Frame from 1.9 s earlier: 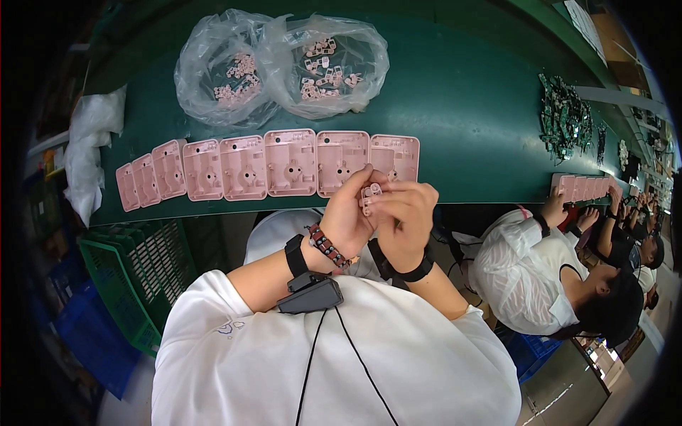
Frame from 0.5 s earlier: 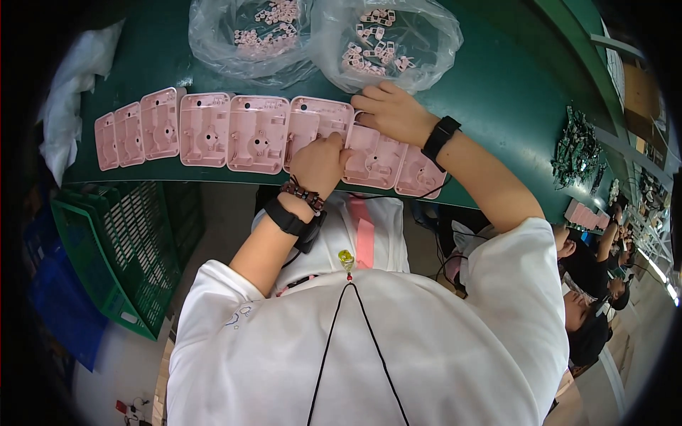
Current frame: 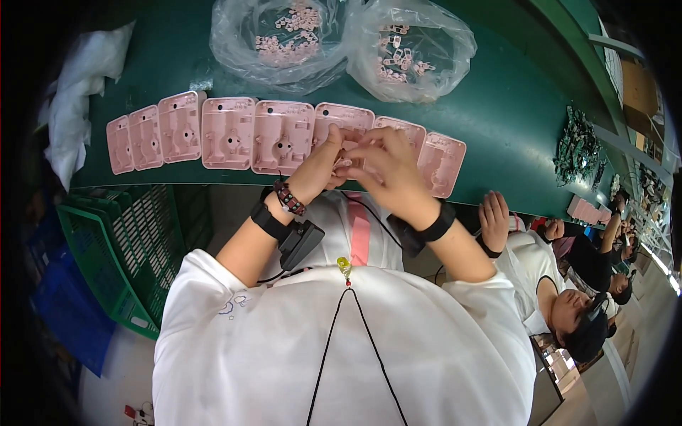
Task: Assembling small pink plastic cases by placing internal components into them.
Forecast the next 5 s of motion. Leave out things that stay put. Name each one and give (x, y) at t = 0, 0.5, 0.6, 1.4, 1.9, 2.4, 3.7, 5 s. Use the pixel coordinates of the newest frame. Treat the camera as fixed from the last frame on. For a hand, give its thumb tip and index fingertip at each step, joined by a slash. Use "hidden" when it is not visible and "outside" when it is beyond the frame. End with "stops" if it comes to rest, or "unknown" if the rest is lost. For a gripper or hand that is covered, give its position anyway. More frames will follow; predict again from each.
handful of small pink parts: (342, 163) hidden hidden hidden hidden (280, 150) (271, 158) hidden
left hand: (337, 126)/(361, 145) (324, 142)/(339, 151) (327, 154)/(336, 157) (321, 141)/(312, 146) (319, 147)/(307, 139) (258, 116)/(304, 127) (241, 117)/(297, 135) (270, 141)/(259, 131)
right hand: (360, 171)/(357, 154) (334, 170)/(338, 154) (333, 170)/(337, 150) (345, 136)/(341, 129) (348, 119)/(337, 114) (286, 162)/(281, 140) (274, 169)/(274, 149) (291, 108)/(287, 106)

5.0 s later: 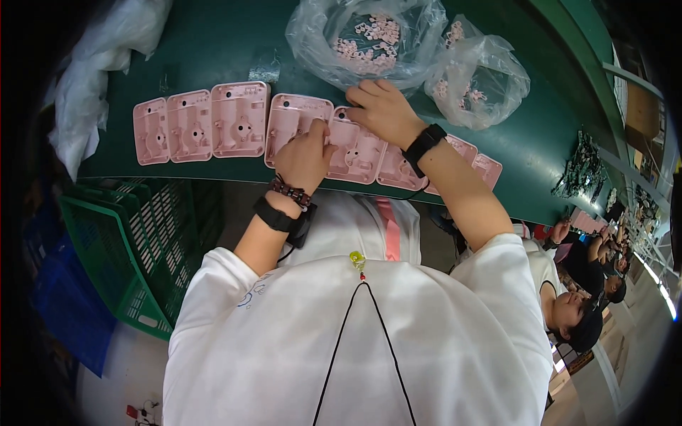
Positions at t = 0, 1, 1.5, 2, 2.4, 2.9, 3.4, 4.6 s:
pink plastic case shell: (240, 119) (240, 119) (240, 119) (240, 119) (240, 119) (240, 119) (241, 119) (445, 142)
pink plastic case shell: (297, 130) (297, 130) (297, 130) (297, 130) (297, 130) (297, 130) (296, 130) (475, 153)
pink plastic case shell: (355, 147) (355, 147) (355, 147) (355, 147) (355, 147) (355, 147) (353, 143) (511, 166)
pink plastic case shell: (403, 163) (403, 163) (403, 163) (403, 163) (403, 163) (403, 163) (408, 153) (524, 167)
pink plastic case shell: (453, 163) (453, 163) (453, 163) (453, 163) (453, 163) (453, 163) (451, 163) (547, 175)
small pink button piece: hidden hidden (320, 146) (299, 132) hidden hidden hidden hidden
left hand: (334, 145)/(323, 134) (280, 108)/(328, 130) (316, 144)/(321, 143) (291, 133)/(295, 133) (281, 132)/(267, 122) (281, 133)/(270, 123) (273, 129)/(263, 126) (451, 166)/(451, 149)
right hand: (360, 116)/(357, 113) (313, 157)/(311, 141) (323, 152)/(316, 139) (300, 138)/(299, 128) (301, 103)/(295, 99) (322, 105)/(306, 105) (437, 165)/(449, 157) (513, 159)/(539, 163)

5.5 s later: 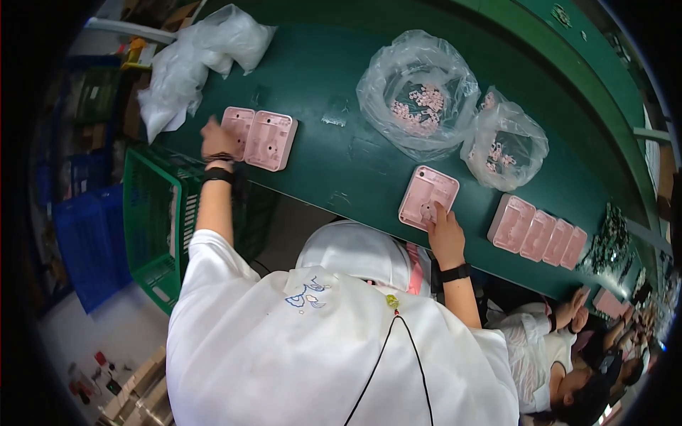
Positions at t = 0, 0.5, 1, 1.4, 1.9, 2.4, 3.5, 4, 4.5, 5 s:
pink plastic case shell: (237, 132) (267, 146) (332, 173) stops
pink plastic case shell: (271, 141) (306, 159) (378, 189) stops
pink plastic case shell: (428, 198) (398, 185) (422, 206) (426, 211) stops
handful of small pink parts: hidden hidden hidden (397, 199) (401, 225) hidden hidden (376, 205) hidden hidden
small pink button piece: hidden hidden hidden hidden hidden hidden hidden hidden (381, 200) (375, 184)
left hand: (234, 127)/(219, 120) (254, 141)/(248, 141) (317, 167)/(308, 166) (404, 169)/(419, 182) (410, 193)/(427, 201) (412, 211)/(410, 224) (403, 203)/(397, 201) (372, 170)/(396, 185) (372, 180)/(385, 197) (373, 188)/(371, 194)
right hand: (427, 223)/(435, 203) (400, 210)/(410, 192) (425, 229)/(433, 209) (410, 213)/(417, 195) (412, 227)/(416, 216) (422, 225)/(422, 214) (433, 190)/(423, 185) (378, 215)/(378, 202) (380, 206)/(384, 199) (383, 189)/(383, 182)

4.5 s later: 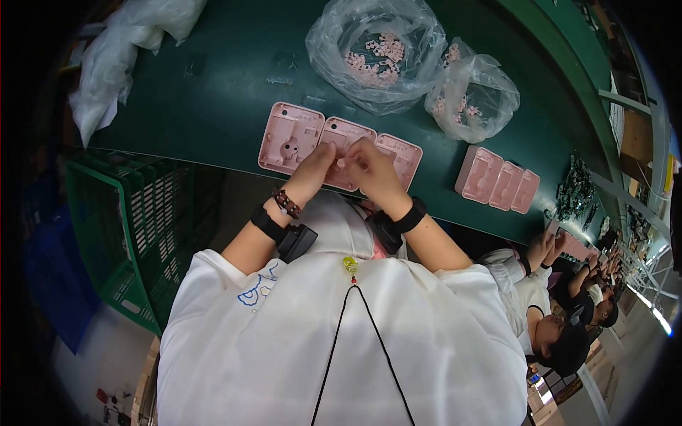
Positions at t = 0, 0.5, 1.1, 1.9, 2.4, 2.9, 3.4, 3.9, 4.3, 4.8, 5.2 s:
pink plastic case shell: (291, 138) (291, 138) (291, 138) (291, 138) (291, 138) (291, 138) (296, 143) (300, 141) (298, 140) (294, 141) (341, 148)
pink plastic case shell: (344, 152) (344, 152) (344, 152) (344, 152) (344, 152) (344, 152) (344, 152) (344, 152) (344, 152) (349, 156) (395, 155)
pink plastic case shell: (395, 164) (395, 164) (395, 164) (395, 164) (395, 164) (395, 164) (395, 164) (395, 164) (395, 164) (398, 169) (446, 164)
small pink button piece: (342, 162) (333, 144) hidden hidden hidden hidden hidden hidden hidden hidden hidden
small pink button piece: hidden hidden hidden hidden (475, 119) (301, 161) hidden hidden hidden hidden hidden
left hand: (330, 141)/(345, 157) (331, 149)/(329, 156) (322, 157)/(316, 144) (314, 156)/(310, 143) (314, 153)/(309, 141) (299, 153)/(301, 155) (273, 143)/(269, 130) (276, 145)/(272, 131) (274, 143)/(272, 126) (275, 141)/(274, 125) (325, 154)/(318, 141)
right hand: (342, 168)/(345, 160) (344, 149)/(343, 141) (352, 134)/(347, 130) (457, 103)/(456, 98) (473, 119)/(477, 118) (310, 162)/(308, 153) (299, 115)/(297, 112) (307, 116)/(297, 115) (427, 151)/(423, 144) (363, 172)/(378, 159) (409, 167)/(424, 156)

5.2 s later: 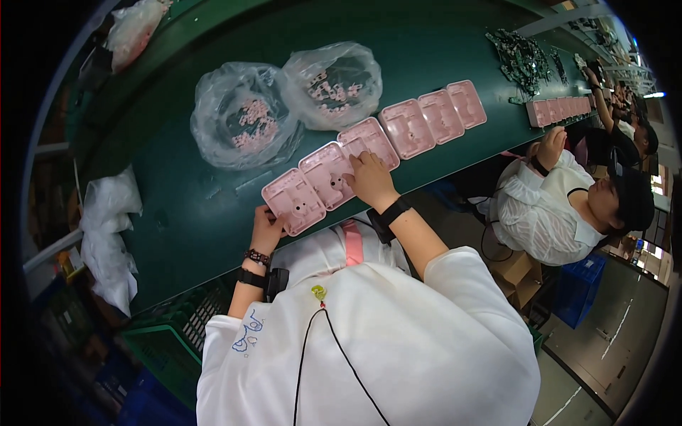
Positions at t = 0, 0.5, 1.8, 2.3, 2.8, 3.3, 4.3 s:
pink plastic case shell: (293, 201) (293, 202) (294, 204) (303, 198) (307, 199) (318, 194) (463, 92)
pink plastic case shell: (329, 176) (327, 178) (332, 179) (344, 175) (402, 120) (381, 65) (380, 62)
pink plastic case shell: (369, 148) (365, 153) (373, 144) (385, 150) (434, 95) (420, 58) (414, 53)
pink plastic case shell: (407, 129) (404, 131) (443, 50) stops
pink plastic case shell: (441, 116) (437, 114) (472, 50) stops
pink plastic case shell: (467, 104) (467, 103) (492, 47) stops
left hand: (284, 215)/(275, 210) (282, 210)/(269, 211) (281, 216)/(271, 217) (286, 210)/(275, 206) (288, 211)/(277, 206) (296, 210)/(285, 206) (424, 144)/(415, 141)
right hand: (348, 174)/(353, 156) (421, 134)/(442, 104) (366, 161)/(369, 152) (366, 171)/(369, 166) (422, 114)/(422, 102) (401, 67)/(406, 55) (407, 195)/(405, 189)

